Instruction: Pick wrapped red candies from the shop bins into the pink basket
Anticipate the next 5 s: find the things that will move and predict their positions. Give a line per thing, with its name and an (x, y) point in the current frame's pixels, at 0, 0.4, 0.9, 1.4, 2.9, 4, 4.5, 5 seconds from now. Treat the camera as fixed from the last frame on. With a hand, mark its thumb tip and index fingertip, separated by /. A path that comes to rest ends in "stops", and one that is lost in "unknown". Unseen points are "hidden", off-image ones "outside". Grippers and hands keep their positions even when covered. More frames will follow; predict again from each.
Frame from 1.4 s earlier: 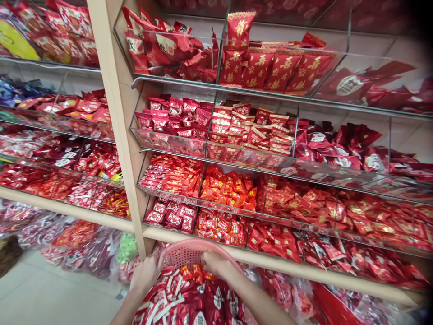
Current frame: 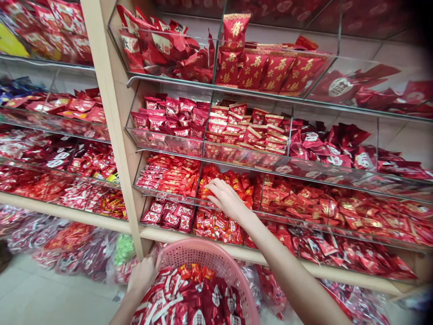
red and yellow wrapped candy: (206, 191) (195, 262) (187, 272) hidden hidden hidden hidden hidden
red and yellow wrapped candy: hidden hidden hidden hidden (216, 216) (191, 264) hidden hidden
left hand: (160, 255)/(157, 258) (161, 255)/(157, 259) (161, 255)/(157, 259) (154, 262)/(160, 254) (159, 260)/(158, 256) stops
right hand: (209, 198)/(204, 191) (196, 265)/(194, 256) (193, 280)/(191, 272) (198, 249)/(198, 247) (222, 210)/(217, 207) (195, 260)/(194, 253) (238, 205)/(238, 193) (238, 200)/(239, 189)

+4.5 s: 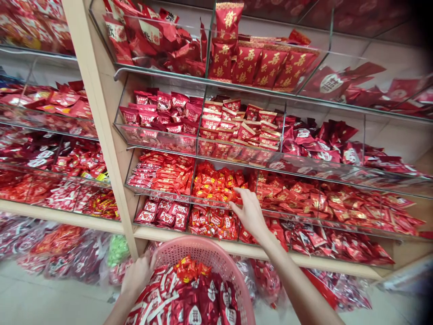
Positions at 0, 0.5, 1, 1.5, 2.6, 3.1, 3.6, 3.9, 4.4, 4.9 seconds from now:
pink plastic basket: (191, 289) (192, 286) (189, 292) (189, 292) (192, 282) (192, 279) (192, 285) (190, 290) (190, 292) (190, 284)
red and yellow wrapped candy: hidden (234, 193) (230, 196) (191, 263) hidden hidden hidden hidden hidden hidden
red and yellow wrapped candy: hidden hidden hidden hidden hidden hidden hidden (214, 179) (186, 261) hidden
right hand: (232, 202)/(232, 189) (233, 197)/(233, 186) (226, 200)/(232, 181) (195, 265)/(188, 249) (210, 187)/(209, 179) (212, 183)/(210, 173) (212, 183)/(212, 173) (214, 182)/(213, 173) (190, 266)/(184, 255) (186, 268)/(181, 255)

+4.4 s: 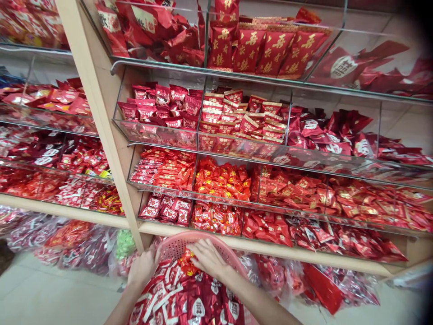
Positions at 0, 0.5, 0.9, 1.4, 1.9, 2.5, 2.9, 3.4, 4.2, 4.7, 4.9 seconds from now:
pink plastic basket: (194, 284) (194, 277) (196, 275) (195, 274) (194, 282) (194, 283) (195, 277) (195, 274) (195, 280) (192, 287) (192, 283)
red and yellow wrapped candy: hidden hidden hidden (212, 182) (217, 180) (203, 252) hidden hidden hidden hidden hidden
red and yellow wrapped candy: hidden hidden hidden hidden hidden hidden hidden hidden (217, 183) (207, 251) (192, 252)
right hand: (193, 260)/(187, 249) (189, 262)/(184, 249) (211, 189)/(208, 180) (209, 185)/(212, 175) (213, 184)/(216, 173) (206, 255)/(202, 245) (203, 256)/(200, 246) (204, 179)/(204, 182) (213, 181)/(212, 185) (210, 252)/(209, 255) (199, 252)/(197, 254)

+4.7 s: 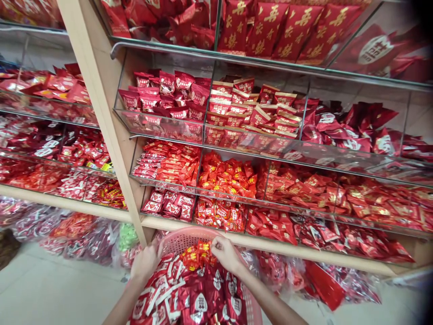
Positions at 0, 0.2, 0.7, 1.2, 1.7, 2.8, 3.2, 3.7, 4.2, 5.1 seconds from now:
pink plastic basket: (195, 281) (195, 277) (195, 264) (198, 263) (197, 274) (192, 288) (194, 285) (196, 274) (197, 272) (193, 287)
red and yellow wrapped candy: (210, 246) (195, 247) hidden hidden hidden hidden hidden hidden hidden hidden
red and yellow wrapped candy: hidden hidden hidden (243, 174) (252, 178) (207, 249) hidden hidden hidden hidden
red and yellow wrapped candy: hidden hidden hidden hidden hidden hidden hidden hidden (238, 183) (207, 250)
left hand: (162, 243)/(159, 247) (160, 247)/(159, 244) (150, 253)/(161, 242) (158, 251)/(160, 243) (160, 248)/(159, 244) (162, 244)/(158, 246) (161, 246)/(158, 245) (156, 250)/(160, 243) (152, 251)/(161, 242) (160, 245)/(159, 244)
right hand: (213, 248)/(212, 251) (201, 247)/(200, 249) (201, 228)/(197, 232) (243, 174)/(242, 174) (254, 174)/(249, 177) (210, 251)/(211, 256) (210, 251)/(210, 253) (238, 185)/(244, 177) (236, 185)/(240, 177) (210, 258)/(206, 247)

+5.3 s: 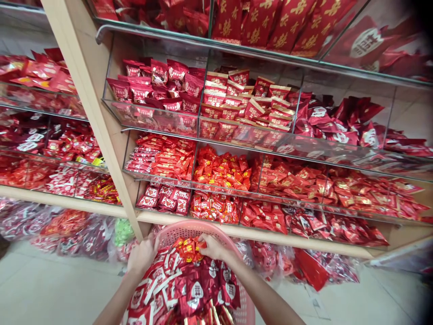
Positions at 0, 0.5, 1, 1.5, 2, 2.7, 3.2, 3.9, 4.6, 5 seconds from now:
pink plastic basket: (189, 277) (193, 265) (193, 261) (193, 262) (194, 264) (191, 270) (192, 267) (193, 262) (192, 263) (191, 266)
red and yellow wrapped candy: hidden hidden hidden hidden (231, 173) (199, 233) (189, 239) hidden hidden hidden
left hand: (157, 240)/(154, 240) (153, 242)/(155, 241) (153, 245)/(155, 239) (156, 243)/(155, 238) (148, 246)/(156, 236) (158, 238)/(155, 242) (156, 241)/(154, 240) (153, 245)/(154, 240) (150, 247)/(155, 238) (156, 239)/(153, 241)
right hand: (202, 251)/(199, 242) (222, 197)/(218, 195) (228, 178)/(228, 165) (228, 179)/(227, 167) (226, 180)/(227, 166) (198, 238)/(195, 223) (191, 242)/(186, 232) (207, 173)/(207, 171) (202, 181)/(204, 173) (205, 178)/(206, 170)

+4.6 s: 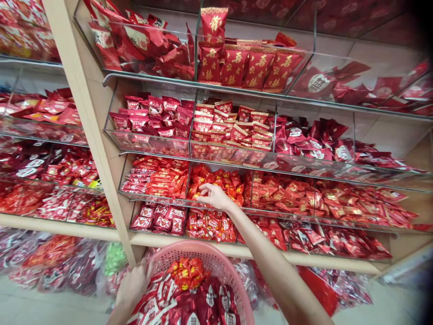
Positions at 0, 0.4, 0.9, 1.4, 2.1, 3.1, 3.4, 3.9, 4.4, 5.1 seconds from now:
pink plastic basket: (189, 291) (188, 294) (186, 306) (186, 301) (190, 287) (189, 291) (188, 297) (187, 298) (189, 291) (188, 294)
red and yellow wrapped candy: (203, 192) (204, 190) (182, 259) (173, 274) hidden hidden hidden hidden hidden hidden
red and yellow wrapped candy: hidden hidden hidden hidden hidden (221, 181) (205, 230) (194, 257) hidden hidden
left hand: (143, 273)/(150, 262) (150, 263)/(147, 266) (151, 264)/(147, 266) (149, 271)/(150, 262) (147, 271)/(149, 264) (149, 268)/(147, 266) stops
right hand: (196, 199)/(199, 190) (199, 195)/(200, 188) (180, 266)/(176, 252) (172, 284)/(169, 269) (211, 191)/(212, 184) (220, 181)/(226, 170) (207, 234)/(212, 212) (196, 261)/(196, 245) (196, 254)/(194, 238) (215, 189)/(215, 177)

